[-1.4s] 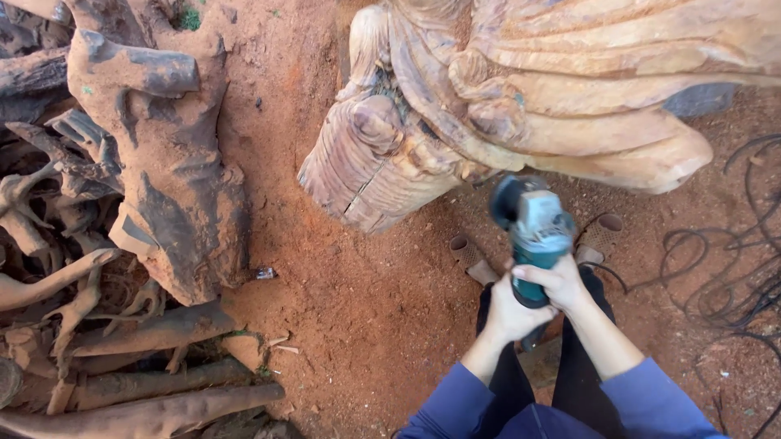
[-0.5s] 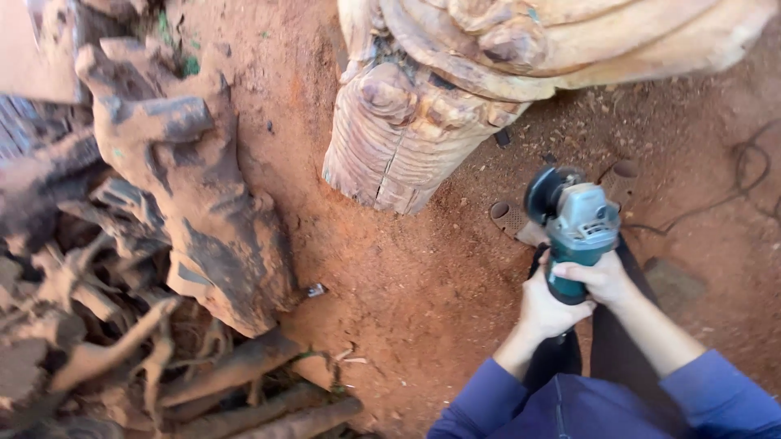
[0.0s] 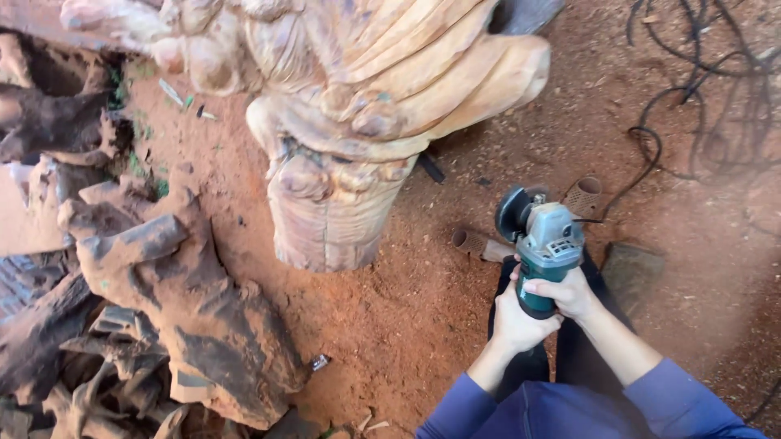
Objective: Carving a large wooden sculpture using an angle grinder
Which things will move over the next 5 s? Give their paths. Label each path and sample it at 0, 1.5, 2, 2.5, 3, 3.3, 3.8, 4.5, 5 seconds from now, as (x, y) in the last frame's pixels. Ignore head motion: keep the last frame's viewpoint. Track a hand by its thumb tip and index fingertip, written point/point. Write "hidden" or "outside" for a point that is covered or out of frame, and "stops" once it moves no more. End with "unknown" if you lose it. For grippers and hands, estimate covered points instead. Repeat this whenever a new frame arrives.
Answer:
teal and silver angle grinder: (545, 250) (511, 16) outside outside outside outside outside outside outside
left hand: (562, 313)/(534, 272) (579, 80)/(554, 62) (631, 48)/(598, 33) (653, 27)/(614, 17) (652, 32)/(613, 19) (639, 40)/(600, 29) (654, 31)/(614, 20) outside outside
right hand: (516, 291)/(524, 259) (496, 32)/(506, 24) (544, 19)/(550, 9) (557, 4)/outside (560, 1)/outside (551, 7)/(554, 0) outside outside outside

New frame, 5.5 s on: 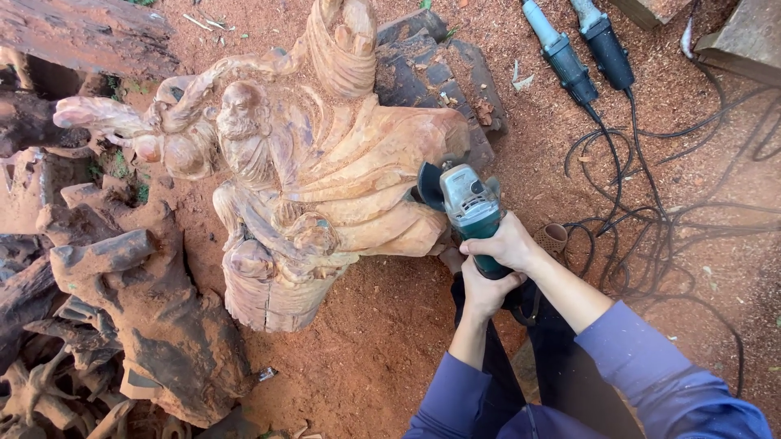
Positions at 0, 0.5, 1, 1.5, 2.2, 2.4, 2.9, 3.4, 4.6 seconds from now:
teal and silver angle grinder: (473, 215) (450, 248) (399, 223) (416, 212) (428, 210) (425, 214) (428, 213) (449, 207) (418, 212)
left hand: (529, 280)/(504, 254) (496, 316)/(476, 286) (442, 289)/(432, 265) (456, 283)/(445, 257) (464, 281)/(452, 255) (467, 282)/(453, 259) (472, 284)/(459, 259) (497, 281)/(482, 256) (476, 281)/(458, 258)
right hand: (459, 253)/(466, 229) (431, 283)/(444, 262) (376, 245)/(405, 216) (387, 234)/(404, 226) (398, 232)/(415, 222) (397, 239)/(412, 231) (402, 242)/(418, 229) (424, 237)/(436, 228) (397, 242)/(416, 228)

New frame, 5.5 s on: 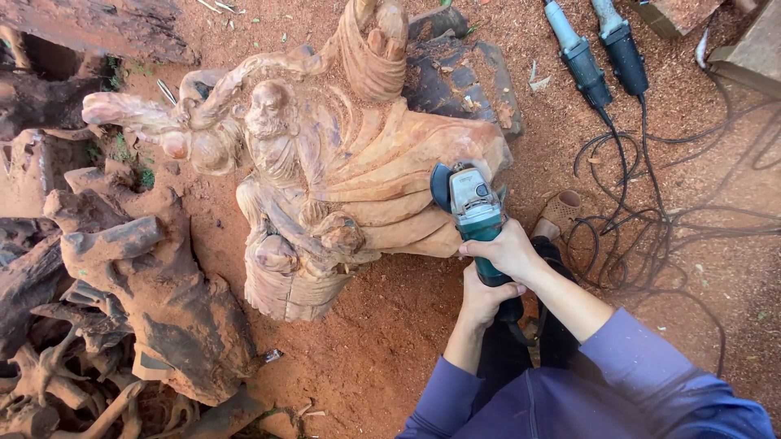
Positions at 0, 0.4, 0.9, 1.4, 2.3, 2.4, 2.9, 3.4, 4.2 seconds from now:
teal and silver angle grinder: (477, 217) (485, 212) (503, 242) (454, 239) (492, 240) (492, 240) (498, 233) (496, 228) (457, 254)
left hand: (528, 294)/(511, 266) (535, 281)/(516, 258) (559, 299)/(531, 277) (515, 291)/(492, 270) (552, 296)/(525, 275) (554, 295)/(527, 275) (557, 287)/(529, 267) (555, 281)/(528, 263) (526, 313)/(500, 288)
right hand: (456, 248)/(467, 234) (467, 245)/(476, 226) (492, 282)/(496, 251) (447, 272)/(454, 259) (479, 277)/(487, 257) (481, 278)/(488, 258) (480, 275)/(488, 253) (487, 271)/(489, 245) (448, 293)/(460, 273)

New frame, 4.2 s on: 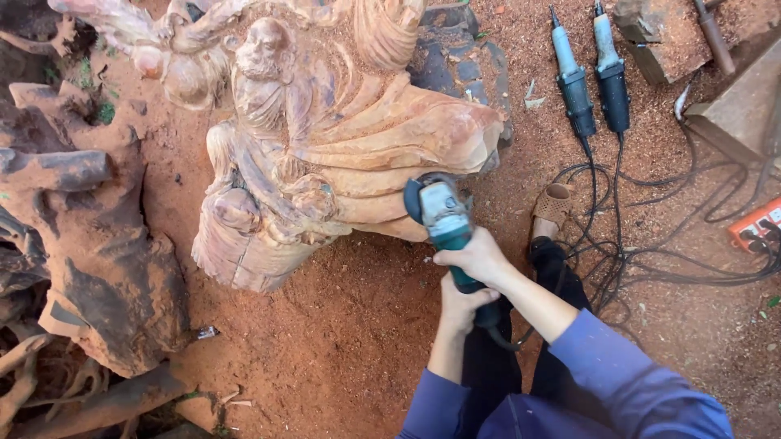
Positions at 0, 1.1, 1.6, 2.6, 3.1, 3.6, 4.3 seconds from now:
teal and silver angle grinder: (447, 227) (469, 204) (505, 208) (478, 227) (499, 229) (502, 258) (471, 272)
left hand: (502, 299)/(480, 271) (517, 278)/(498, 249) (535, 277)/(510, 244) (516, 270)/(487, 252) (531, 277)/(496, 243) (526, 285)/(503, 267) (508, 290)/(483, 280)
right hand: (430, 262)/(445, 246) (448, 239)/(461, 227) (475, 245)/(485, 215) (467, 270)/(469, 242) (481, 271)/(481, 238) (508, 295)/(487, 264) (482, 301)/(466, 280)

